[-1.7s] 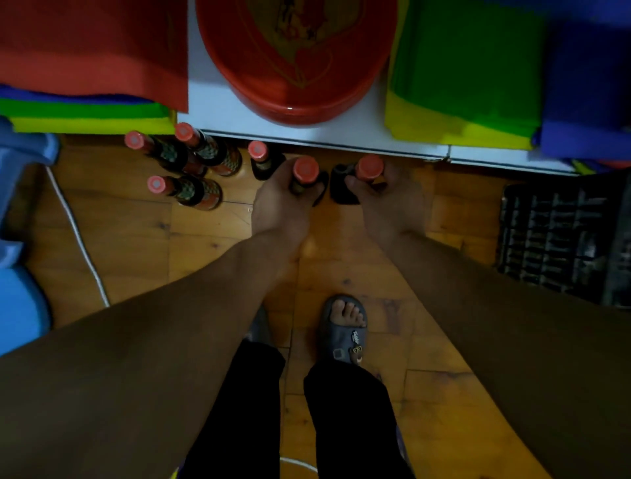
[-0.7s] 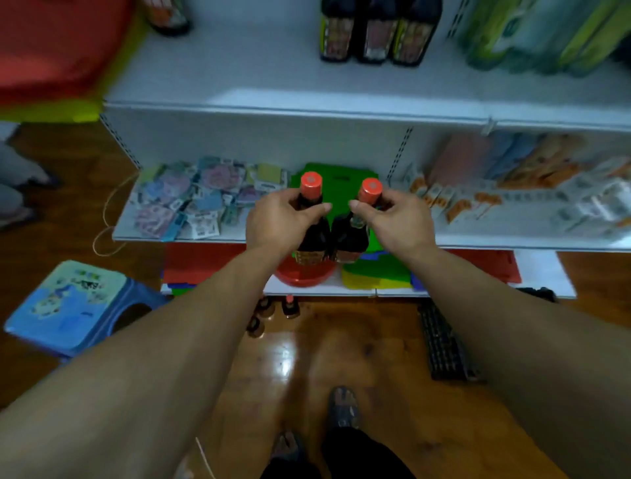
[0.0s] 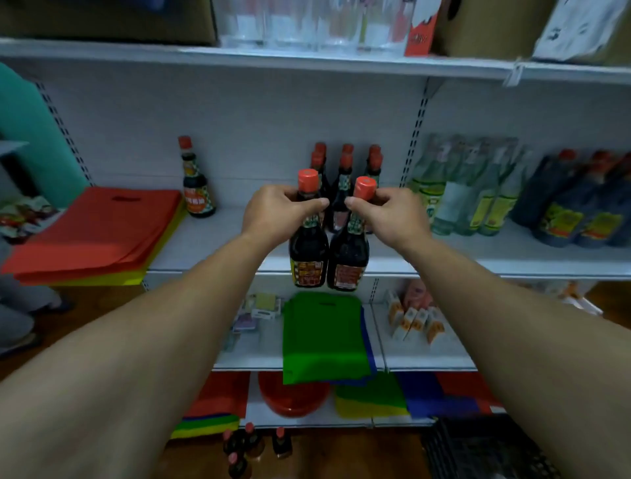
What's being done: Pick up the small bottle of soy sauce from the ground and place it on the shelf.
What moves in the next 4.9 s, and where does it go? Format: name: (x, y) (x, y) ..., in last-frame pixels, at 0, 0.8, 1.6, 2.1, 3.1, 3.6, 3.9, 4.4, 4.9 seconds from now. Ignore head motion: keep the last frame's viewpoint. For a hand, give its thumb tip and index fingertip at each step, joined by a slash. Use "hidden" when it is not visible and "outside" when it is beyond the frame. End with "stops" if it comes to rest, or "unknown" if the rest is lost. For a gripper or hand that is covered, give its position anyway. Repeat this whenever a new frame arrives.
square soy sauce bottle with red cap: (309, 240) (311, 212) stops
square soy sauce bottle with red cap: (352, 244) (346, 211) stops
left hand: (329, 197)/(314, 197) (326, 184)/(317, 186) (325, 190)/(316, 187) (315, 226)/(305, 204) (302, 272)/(296, 279) (263, 377)/(257, 385) unknown
right hand: (345, 195)/(355, 207) (341, 179)/(350, 193) (335, 183)/(343, 185) (341, 215)/(350, 214) (322, 232)/(325, 237) (277, 320)/(282, 323) (277, 384)/(280, 388) (274, 442)/(279, 437) (275, 443)/(285, 432)

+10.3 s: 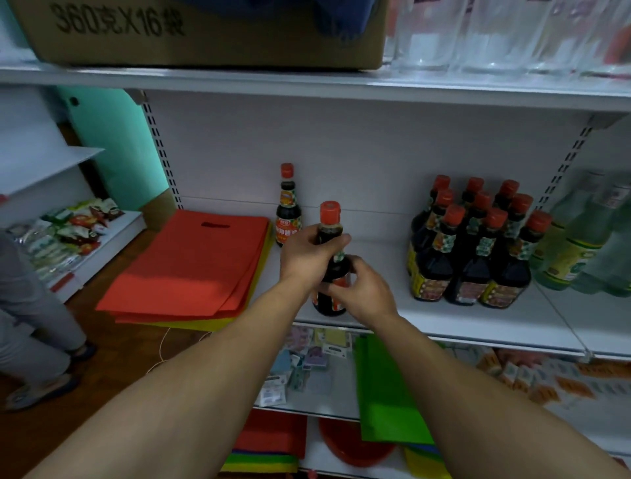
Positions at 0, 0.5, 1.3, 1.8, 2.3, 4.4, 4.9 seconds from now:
round soy sauce bottle with orange label: (331, 267) (336, 243) (320, 223) (319, 214) (320, 209) stops
left hand: (347, 235)/(342, 232) (302, 225)/(289, 217) (287, 225)/(284, 210) (285, 219)/(281, 208) (285, 228)/(285, 223) unknown
right hand: (316, 282)/(336, 261) (325, 250)/(338, 239) (309, 229)/(327, 223) (310, 223)/(327, 217) (318, 228)/(339, 226) (309, 474)/(316, 467) outside/(315, 465)

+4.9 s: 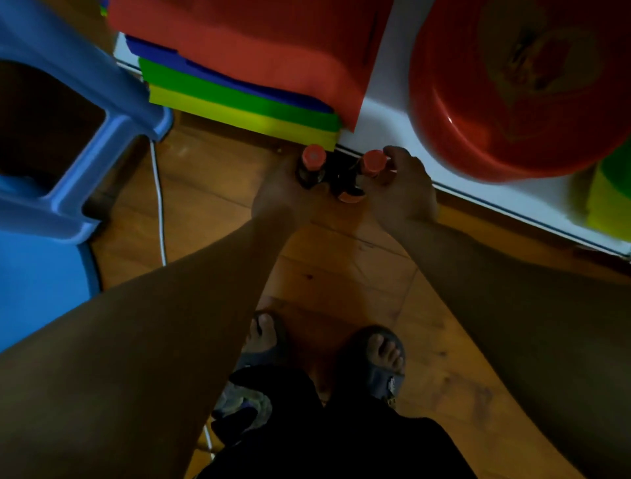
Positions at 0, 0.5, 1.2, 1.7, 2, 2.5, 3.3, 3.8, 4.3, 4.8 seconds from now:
round soy sauce bottle with orange label: (357, 178) (370, 189) hidden hidden hidden hidden hidden hidden hidden hidden
right hand: (360, 173)/(382, 148) (368, 187)/(379, 165) unknown

